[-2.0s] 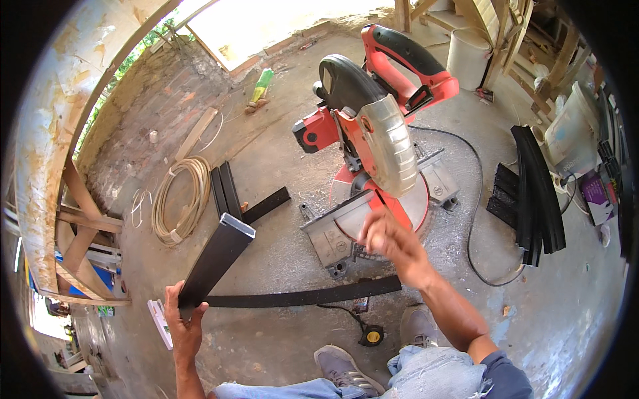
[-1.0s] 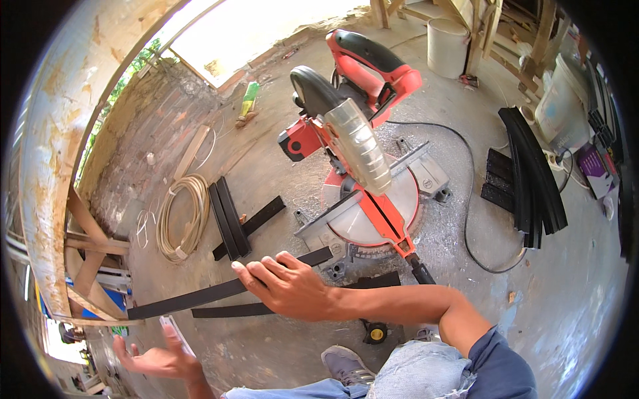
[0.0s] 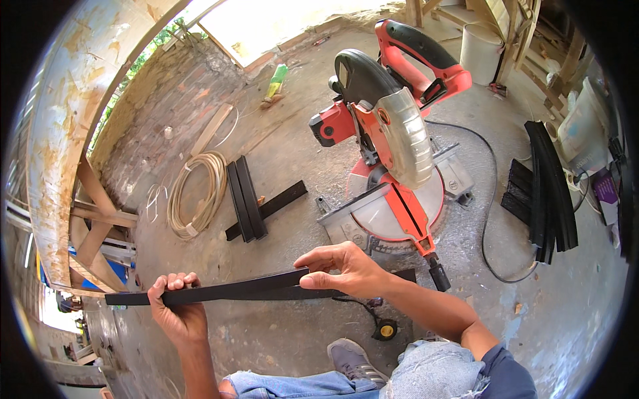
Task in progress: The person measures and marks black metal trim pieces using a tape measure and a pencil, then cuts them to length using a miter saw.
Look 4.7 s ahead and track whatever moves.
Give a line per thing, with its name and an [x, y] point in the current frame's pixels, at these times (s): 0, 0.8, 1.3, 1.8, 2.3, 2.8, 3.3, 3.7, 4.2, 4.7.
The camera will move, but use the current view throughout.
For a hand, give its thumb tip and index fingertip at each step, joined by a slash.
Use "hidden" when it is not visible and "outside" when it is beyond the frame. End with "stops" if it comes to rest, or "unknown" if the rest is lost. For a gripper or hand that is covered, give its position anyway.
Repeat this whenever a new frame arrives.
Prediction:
short black metal trim piece: [208, 293] [210, 295] [210, 296] [207, 295] [202, 297] [183, 322] [149, 296] [192, 277] [259, 235] [203, 251]
black and yellow tape measure: [386, 329] [386, 329] [386, 329] [386, 329] [386, 329] [386, 329] [379, 332] [334, 248] [276, 237] [369, 199]
left hand: [156, 278]/[162, 286] [159, 279]/[163, 289] [160, 279]/[165, 290] [157, 280]/[163, 290] [158, 285]/[160, 295] [140, 313]/[140, 303] [161, 267]/[139, 262] [225, 254]/[223, 252] [285, 219]/[278, 215] [159, 247]/[185, 235]
right hand: [305, 282]/[297, 268] [320, 275]/[301, 274] [315, 286]/[302, 278] [322, 268]/[314, 262] [308, 273]/[309, 276] [359, 312]/[363, 304] [385, 337]/[374, 327] [345, 273]/[343, 222] [301, 251]/[297, 194] [378, 206]/[364, 191]

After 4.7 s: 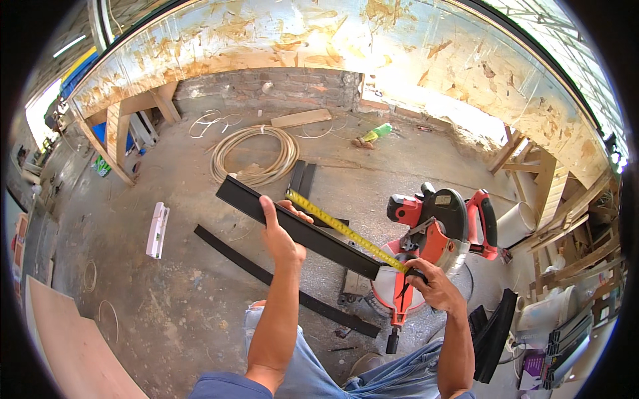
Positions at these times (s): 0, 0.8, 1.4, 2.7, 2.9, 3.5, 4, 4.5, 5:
short black metal trim piece: [298, 229] [319, 233] [281, 237] [279, 235] [279, 235] [278, 236] [278, 235] [246, 233] [247, 199]
black and yellow tape measure: [416, 275] [398, 279] [418, 265] [418, 264] [417, 264] [415, 263] [413, 263] [356, 293] [342, 318]
left hand: [264, 198]/[287, 205] [263, 217]/[311, 212] [191, 214]/[225, 207] [189, 215]/[224, 208] [189, 214]/[224, 208] [190, 215]/[224, 209] [188, 215]/[224, 207] [176, 218]/[205, 210] [250, 198]/[259, 194]
right hand: [410, 280]/[408, 267] [386, 283]/[386, 268] [396, 274]/[400, 252] [398, 271]/[400, 249] [398, 271]/[399, 250] [397, 272]/[400, 248] [396, 272]/[399, 249] [347, 295]/[353, 283] [326, 343]/[322, 333]

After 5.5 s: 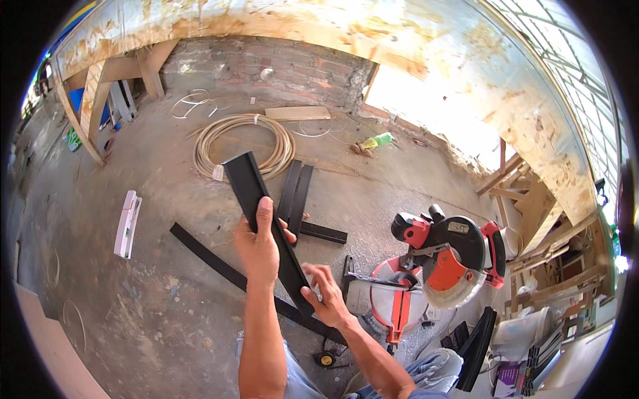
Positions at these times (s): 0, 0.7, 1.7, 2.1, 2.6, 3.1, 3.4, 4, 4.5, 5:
short black metal trim piece: [272, 235] [314, 204] stops
long black metal trim piece: [242, 282] [242, 282] [250, 291] [156, 189] [143, 178] [131, 191] [146, 199] [146, 192] [276, 261] [295, 265]
left hand: [266, 199]/[274, 207] [282, 208]/[262, 198] [224, 210]/[192, 202] [210, 217]/[195, 201] [243, 246]/[240, 244] [237, 253]/[236, 246] [232, 256]/[232, 246] [230, 243]/[235, 240] [255, 243]/[259, 245] [286, 262]/[291, 263]
right hand: [303, 289]/[307, 267] [315, 218]/[317, 225] [274, 316]/[284, 303] [245, 295]/[262, 268] [254, 285]/[251, 261] [255, 293]/[254, 273] [266, 290]/[263, 263] [273, 325]/[285, 274] [340, 301]/[346, 281] [355, 319]/[366, 301]

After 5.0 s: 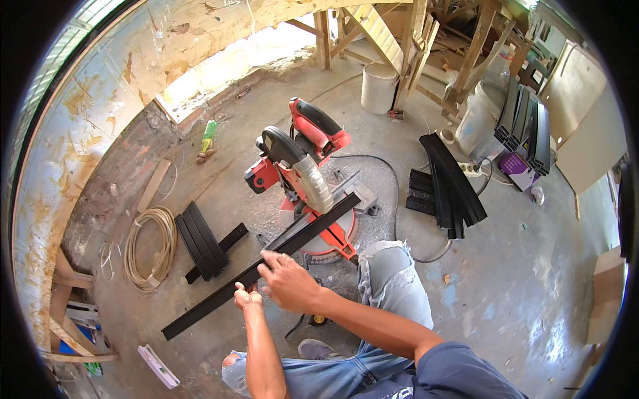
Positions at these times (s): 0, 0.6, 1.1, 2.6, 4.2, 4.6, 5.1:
long black metal trim piece: [260, 268] [281, 255] [293, 240] stops
black and yellow tape measure: [318, 319] [318, 319] hidden [284, 282] [263, 279] stops
dark pencil: [335, 312] [335, 312] [335, 312] [335, 312] [335, 312] [327, 314] [311, 236]
left hand: [237, 281]/[241, 278] [262, 267]/[265, 270] [278, 258]/[273, 267] [294, 277]/[289, 275] [270, 269]/[266, 274] stops
right hand: [275, 286]/[268, 267] [374, 272]/[368, 271] [316, 326]/[309, 321] [352, 219]/[351, 222] [340, 318]/[333, 313] [333, 316]/[328, 313] [311, 234]/[301, 238]

